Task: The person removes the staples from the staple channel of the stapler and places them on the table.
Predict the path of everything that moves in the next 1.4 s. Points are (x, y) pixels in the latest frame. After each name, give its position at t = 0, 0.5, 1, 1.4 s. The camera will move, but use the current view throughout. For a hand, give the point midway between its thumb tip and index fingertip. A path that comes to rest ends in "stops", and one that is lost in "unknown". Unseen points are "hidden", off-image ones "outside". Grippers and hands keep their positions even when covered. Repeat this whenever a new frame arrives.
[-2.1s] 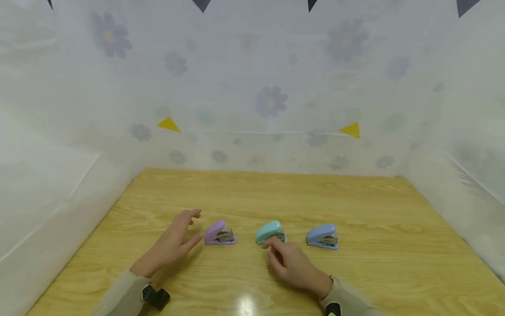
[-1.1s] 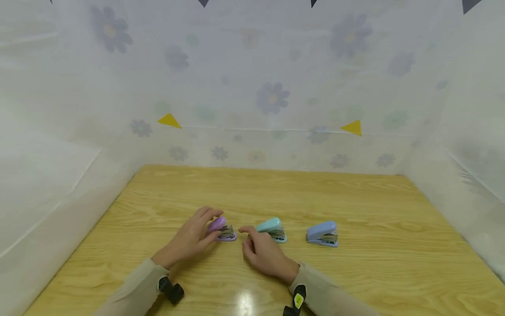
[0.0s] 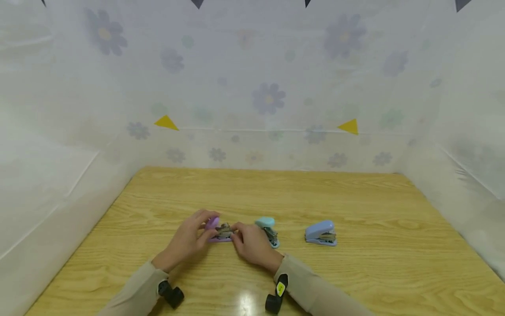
purple stapler: (220, 233) (215, 235) (210, 235) (210, 235)
left hand: (221, 224) (208, 224) (194, 232) (194, 232)

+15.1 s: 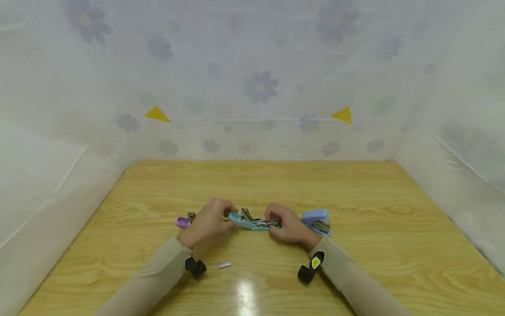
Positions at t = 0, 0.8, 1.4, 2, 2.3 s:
silver staple strip: hidden (271, 220) (271, 220) (270, 227) (270, 239)
right hand: (271, 224) (273, 220) (272, 220) (268, 228) (268, 242)

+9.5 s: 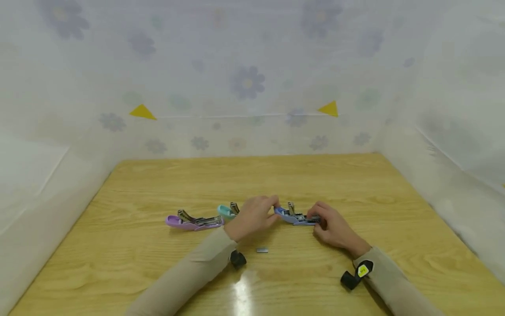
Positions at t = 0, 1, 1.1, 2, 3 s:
silver staple strip: hidden (313, 216) (314, 217) (317, 212) (311, 242)
right hand: (315, 222) (315, 216) (315, 214) (317, 212) (309, 244)

